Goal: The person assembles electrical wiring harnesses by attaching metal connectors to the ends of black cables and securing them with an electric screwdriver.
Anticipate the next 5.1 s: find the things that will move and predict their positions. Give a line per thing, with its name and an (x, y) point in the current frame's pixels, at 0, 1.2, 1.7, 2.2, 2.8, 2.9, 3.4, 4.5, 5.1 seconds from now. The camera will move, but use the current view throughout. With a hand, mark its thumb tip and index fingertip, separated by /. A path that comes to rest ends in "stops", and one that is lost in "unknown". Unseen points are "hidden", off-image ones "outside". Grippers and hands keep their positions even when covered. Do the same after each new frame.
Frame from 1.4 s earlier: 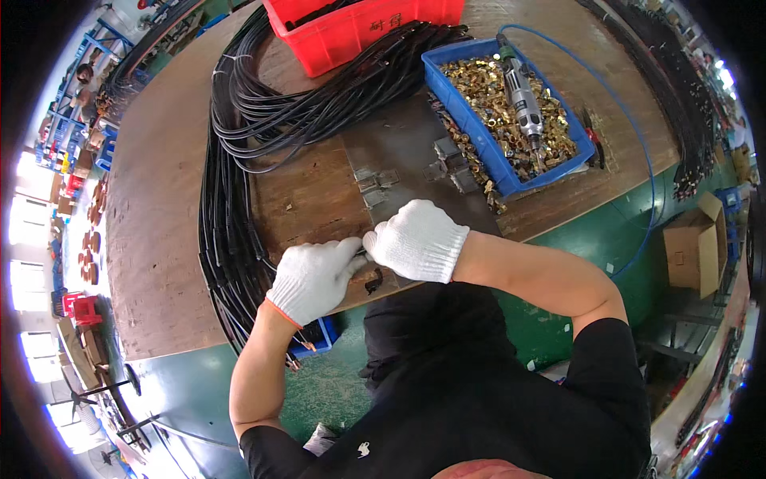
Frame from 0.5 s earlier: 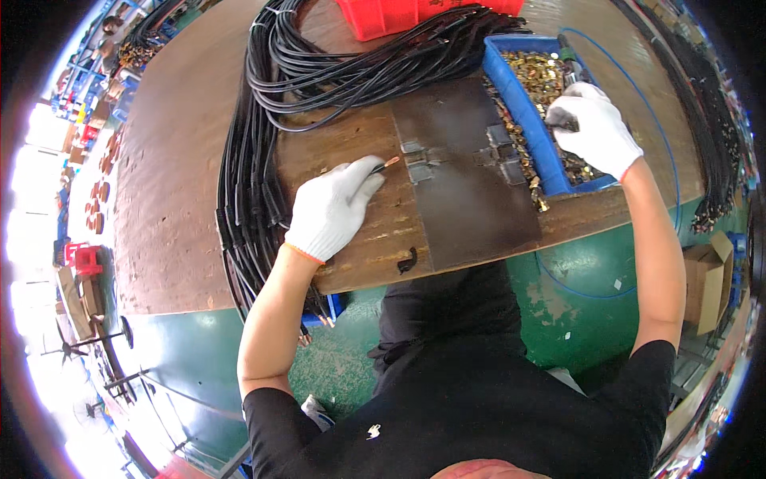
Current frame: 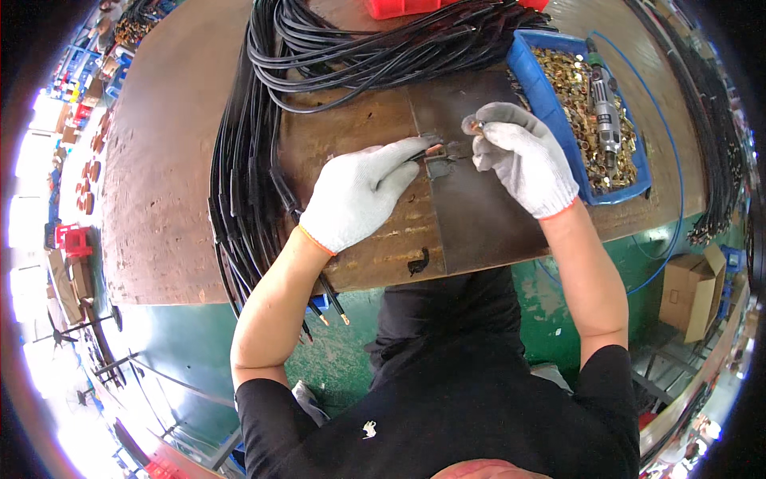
black cable with rubber sleeve: (416, 156) (308, 208) (307, 209) (306, 211) (306, 213) (305, 213) (304, 214) (313, 212) (310, 212)
brass connector: (475, 126) (458, 146) (456, 146) (454, 147) (452, 149) (451, 150) (447, 150) (431, 153) (437, 154)
left hand: (412, 169)/(420, 143) (416, 172)/(437, 142) (418, 172)/(440, 142) (412, 175)/(440, 145) (410, 178)/(437, 147) (410, 179)/(437, 148) (414, 175)/(429, 148) (417, 161)/(413, 154) (412, 164)/(410, 156)
right hand: (501, 130)/(487, 114) (476, 140)/(458, 132) (474, 141)/(456, 133) (473, 142)/(458, 133) (469, 142)/(457, 133) (469, 143)/(457, 132) (461, 146)/(450, 136) (445, 147)/(441, 137) (509, 112)/(508, 95)

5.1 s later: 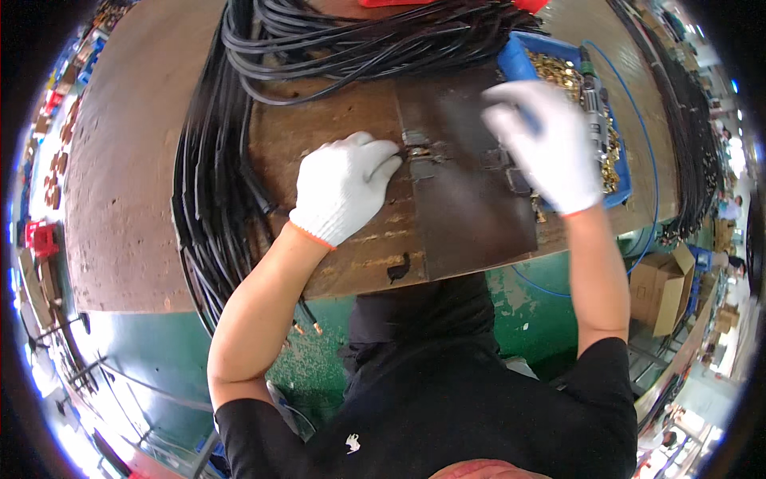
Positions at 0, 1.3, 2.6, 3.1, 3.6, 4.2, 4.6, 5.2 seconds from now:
black cable with rubber sleeve: (280, 212) (283, 210) (282, 210) (272, 217) (284, 211) (299, 202) (381, 167) (377, 150)
brass connector: (419, 152) (424, 153) (421, 151) (419, 145) (441, 161) (463, 170) (508, 117) (541, 126)
silver electric screwdriver: (594, 110) (498, 91) (474, 98) (606, 91) (602, 123) stops
left hand: (393, 162)/(390, 153) (397, 160)/(398, 150) (398, 158)/(396, 147) (390, 161)/(388, 148) (411, 180)/(408, 166) (430, 193)/(428, 174) (329, 202)/(327, 143) (336, 169)/(337, 129)
right hand: (502, 114)/(501, 97) (493, 67)/(487, 32) (420, 100)/(434, 61) (600, 45)/(598, 57) (582, 76)/(586, 69) (475, 158)/(456, 157) (529, 103)/(503, 104) (571, 120)/(538, 101)

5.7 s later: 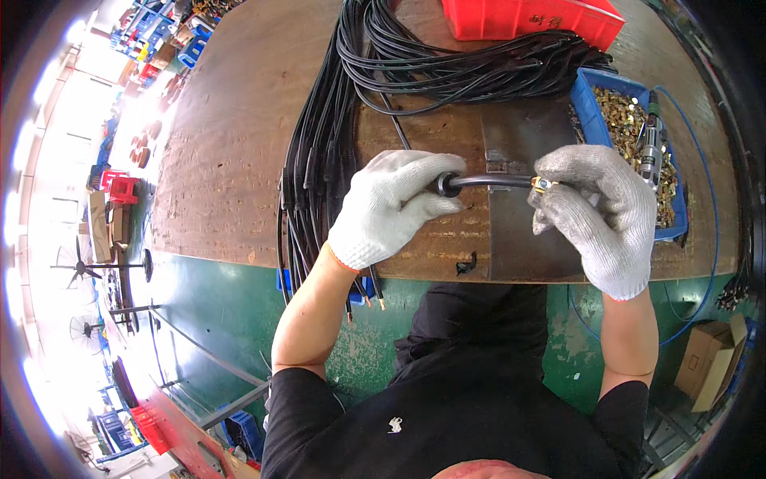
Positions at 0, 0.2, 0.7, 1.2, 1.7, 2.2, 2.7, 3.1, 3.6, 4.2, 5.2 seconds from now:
black cable with rubber sleeve: (469, 181) (467, 190) (459, 204) (468, 206) (471, 217) (479, 225) (496, 212) (466, 176) (462, 100) (466, 96) (432, 149)
brass connector: (541, 184) (529, 199) (513, 210) (518, 205) (516, 227) (505, 231) (516, 213) hidden hidden hidden (476, 168)
left hand: (449, 209)/(456, 164) (451, 215)/(456, 166) (451, 227)/(450, 179) (452, 232)/(454, 192) (456, 237)/(464, 193) (486, 251)/(491, 201) (485, 231)/(492, 191) (479, 181)/(473, 159) (435, 46)/(479, 66) (510, 90)/(519, 103) (416, 102)/(472, 117)
right hand: (545, 196)/(543, 168) (531, 214)/(534, 184) (516, 229)/(518, 201) (524, 219)/(530, 194) (524, 249)/(529, 220) (518, 250)/(520, 228) (528, 215)/(522, 207) (491, 155)/(480, 149) (506, 91)/(489, 104) (500, 83)/(484, 88) (466, 187)/(474, 143)

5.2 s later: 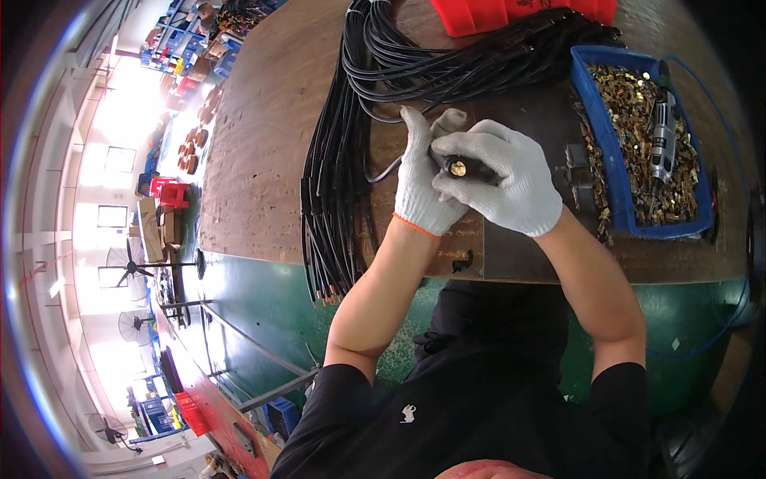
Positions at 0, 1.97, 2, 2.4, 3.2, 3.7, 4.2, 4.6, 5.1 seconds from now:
black cable with rubber sleeve: hidden (382, 197) (383, 196) (425, 207) (370, 196) stops
brass connector: hidden hidden hidden hidden hidden (633, 88) (543, 135) (523, 163) (504, 158)
left hand: (400, 111)/(454, 119) (422, 194)/(413, 170) (426, 207)/(427, 184) (411, 215)/(420, 200) (467, 183)/(473, 169) (468, 186)/(476, 169) (467, 184)/(480, 162) (467, 184)/(483, 159) (463, 181)/(480, 153)
right hand: (446, 188)/(444, 147) (423, 238)/(435, 237) (427, 238)/(437, 234) (486, 221)/(500, 214) (640, 109)/(630, 86) (637, 95)/(634, 81) (554, 126)/(549, 119) (528, 148)/(524, 144) (521, 157)/(510, 143)

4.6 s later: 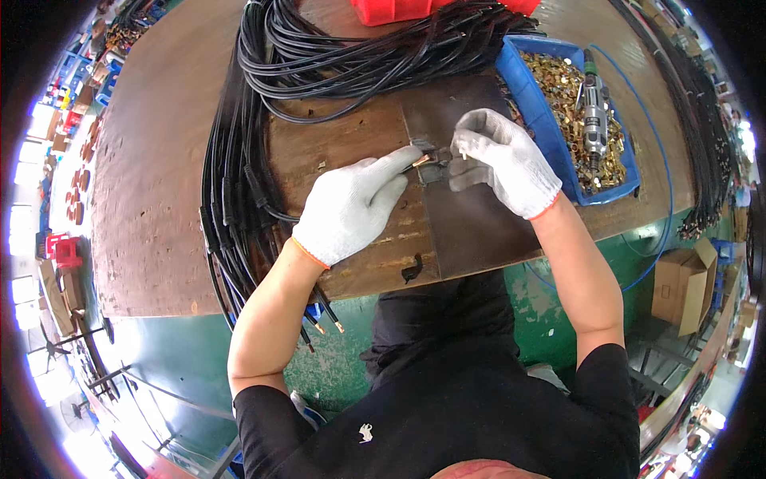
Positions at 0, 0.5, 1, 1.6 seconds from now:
brass connector: (462, 152) (442, 149) (440, 153) (429, 166)
right hand: (468, 136)/(460, 132) (462, 146)/(448, 133) (459, 149)/(442, 136) (442, 161)/(430, 152)

